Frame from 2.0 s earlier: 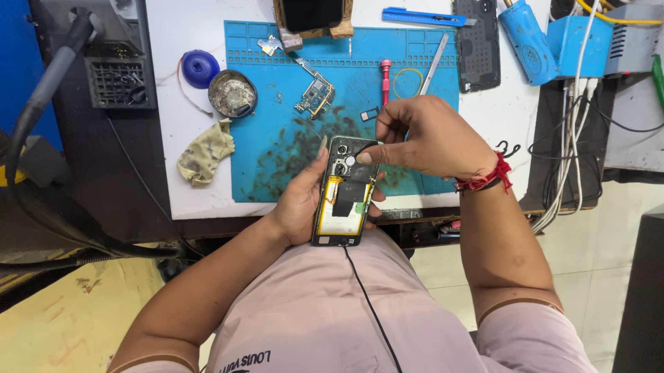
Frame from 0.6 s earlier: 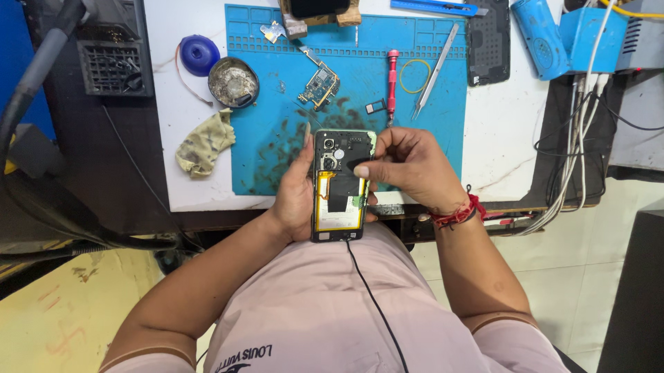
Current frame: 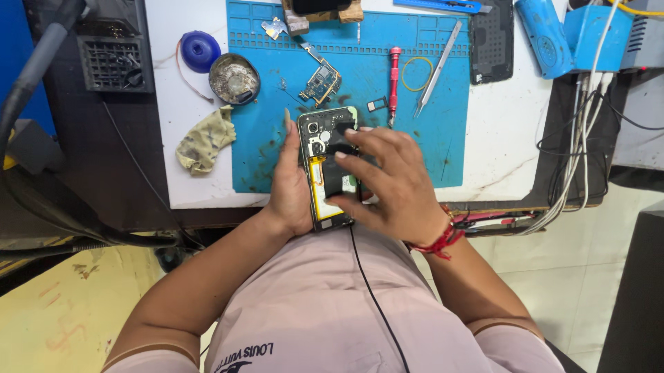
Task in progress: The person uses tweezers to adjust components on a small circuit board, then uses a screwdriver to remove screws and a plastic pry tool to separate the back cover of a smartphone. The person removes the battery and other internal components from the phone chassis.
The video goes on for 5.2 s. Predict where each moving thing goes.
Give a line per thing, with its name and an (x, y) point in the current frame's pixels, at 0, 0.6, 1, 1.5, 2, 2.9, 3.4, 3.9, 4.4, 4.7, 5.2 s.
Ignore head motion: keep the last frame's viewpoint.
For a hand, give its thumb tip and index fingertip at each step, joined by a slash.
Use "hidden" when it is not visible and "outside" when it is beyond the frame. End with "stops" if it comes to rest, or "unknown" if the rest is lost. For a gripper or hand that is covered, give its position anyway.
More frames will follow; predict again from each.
smartphone chassis with yellow-edged battery: (331, 171) (338, 176) (338, 176) (340, 180) (346, 187) (345, 188) (346, 188) (345, 188) (328, 159) (317, 149) (314, 151)
black phone midframe with green rim: (331, 171) (338, 176) (338, 176) (340, 180) (346, 186) (345, 188) (346, 187) (345, 188) (328, 159) (317, 149) (314, 151)
left hand: (287, 126)/(347, 127) (293, 125)/(360, 140) (295, 125)/(363, 140) (303, 127)/(362, 151) (320, 136)/(372, 165) (320, 135)/(370, 162) (320, 134)/(373, 166) (321, 136)/(372, 165) (283, 115)/(349, 122) (267, 109)/(324, 101) (267, 112)/(320, 106)
right hand: (341, 197)/(349, 158) (362, 150)/(362, 142) (363, 143)/(363, 137) (367, 132)/(368, 120) (330, 99)/(352, 117) (336, 89)/(363, 126) (331, 88)/(366, 127) (330, 92)/(365, 129) (363, 125)/(373, 115) (317, 194)/(335, 135) (303, 193)/(328, 133)

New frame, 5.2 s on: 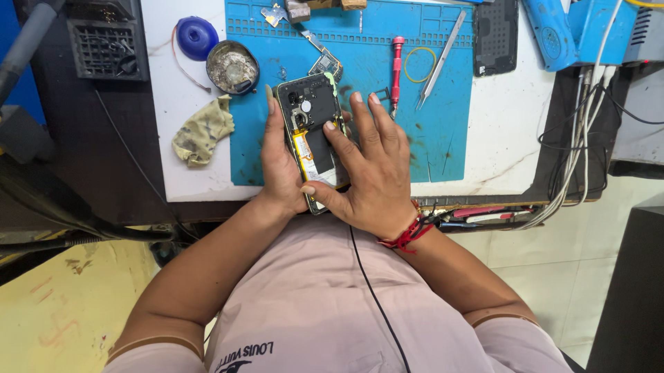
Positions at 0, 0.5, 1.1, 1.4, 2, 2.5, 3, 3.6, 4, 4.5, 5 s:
smartphone chassis with yellow-edged battery: (314, 143) (313, 140) (302, 130) (301, 129) (304, 132) (292, 117) (292, 112) stops
black phone midframe with green rim: (314, 143) (313, 140) (302, 130) (301, 129) (304, 132) (292, 117) (292, 112) stops
red precision screwdriver: (396, 75) (396, 75) (396, 75) (396, 75) (396, 75) (396, 75) (418, 92) (391, 155) (371, 162) (371, 144) (370, 139)
left hand: (266, 103)/(321, 96) (263, 102)/(319, 92) (243, 98)/(321, 86) (243, 97)/(322, 93) (246, 97)/(321, 88) (227, 94)/(314, 83) (226, 90)/(317, 76) (224, 91)/(315, 74) (227, 91)/(304, 69) stops
right hand: (304, 186)/(329, 124) (314, 177)/(336, 130) (378, 155)/(375, 146) (347, 167)/(351, 158) (342, 164)/(354, 174) (388, 92)/(410, 79) (417, 94)/(419, 82) (378, 164)/(425, 146) (369, 169)/(388, 156) (382, 150)/(396, 126) (388, 143)/(397, 119)

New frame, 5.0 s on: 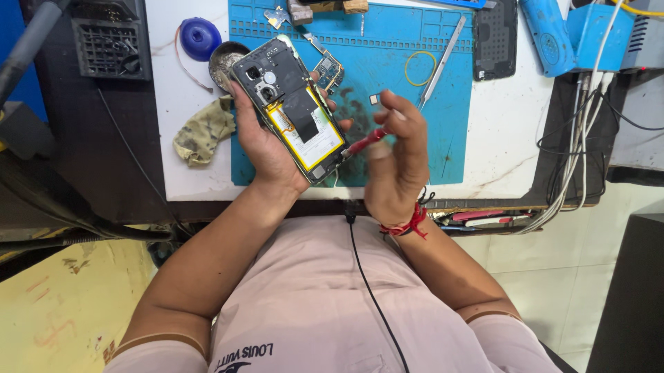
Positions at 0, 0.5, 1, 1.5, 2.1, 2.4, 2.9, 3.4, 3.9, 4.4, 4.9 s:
smartphone chassis with yellow-edged battery: (290, 111) (291, 111) (292, 109) (293, 109) (293, 111) (294, 111) (293, 111) (292, 111) (295, 110) (298, 119) (301, 122)
black phone midframe with green rim: (290, 111) (291, 111) (292, 109) (293, 109) (293, 111) (294, 111) (293, 111) (292, 111) (295, 108) (299, 109) (314, 98)
red precision screwdriver: (370, 140) (370, 144) (378, 155) (361, 171) (352, 165) (349, 170) (362, 168) (404, 110) (397, 56) stops
left hand: (225, 87)/(309, 69) (225, 89)/(309, 69) (226, 89)/(312, 66) (227, 90)/(310, 69) (225, 91)/(304, 75) (225, 91)/(305, 75) (226, 92)/(307, 72) (225, 90)/(308, 71) (233, 92)/(298, 75) (237, 93)/(310, 75) (262, 99)/(307, 73)
right hand: (388, 145)/(397, 121) (380, 146)/(394, 118) (389, 162)/(415, 135) (355, 179)/(382, 166) (354, 172)/(364, 154) (348, 179)/(355, 169) (366, 174)/(373, 160) (393, 123)/(404, 101) (314, 185)/(329, 145) (332, 175)/(335, 154) (351, 136)/(355, 115)

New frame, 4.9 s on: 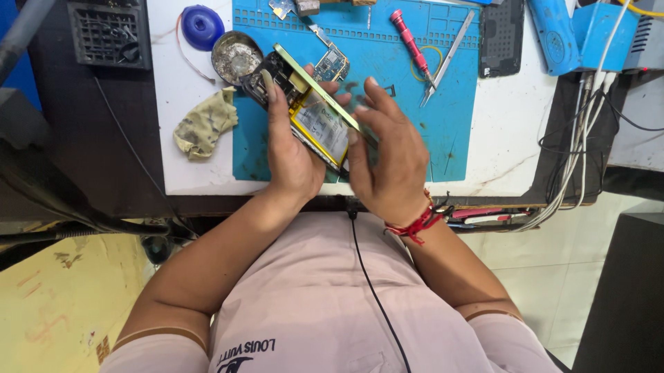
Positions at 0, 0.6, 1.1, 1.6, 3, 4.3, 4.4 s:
smartphone chassis with yellow-edged battery: (305, 116) (311, 119) (317, 124) (321, 127) (344, 143) (350, 143) (350, 144)
black phone midframe with green rim: (320, 91) (325, 97) (328, 90) (385, 94) (451, 59) stops
small piece of yellow tape: (299, 83) (306, 90) (317, 93) (329, 96) (339, 118) (334, 126) (334, 126)
left hand: (266, 91)/(311, 66) (278, 111)/(321, 84) (290, 114)/(326, 86) (273, 107)/(338, 84) (301, 158)/(294, 124) (335, 189)/(314, 128) (334, 188)/(315, 127)
right hand: (357, 131)/(362, 110) (320, 125)/(319, 99) (320, 118)/(320, 91) (375, 85)/(381, 83) (374, 123)/(381, 106) (363, 159)/(366, 126) (356, 147)/(353, 122)

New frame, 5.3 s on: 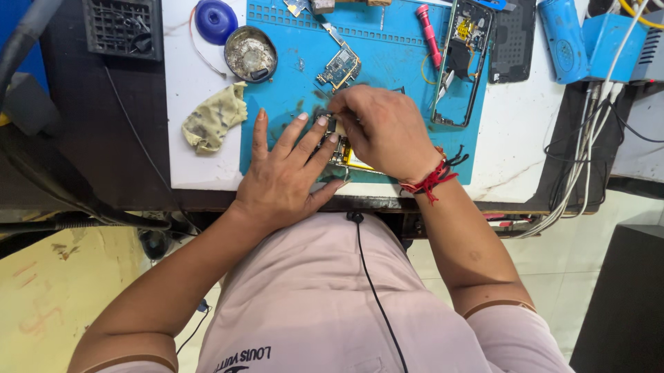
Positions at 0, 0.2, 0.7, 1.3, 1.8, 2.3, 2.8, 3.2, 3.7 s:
small piece of yellow tape: (343, 127) (343, 127) (366, 124) (406, 80) (378, 67) stops
right hand: (342, 116)/(339, 107) (352, 122)/(349, 115) (383, 114)/(391, 118) (421, 83)/(437, 69) (381, 72)/(385, 54) (344, 140)/(344, 126) (339, 132)/(342, 122) (338, 140)/(340, 124) (340, 137)/(348, 124)

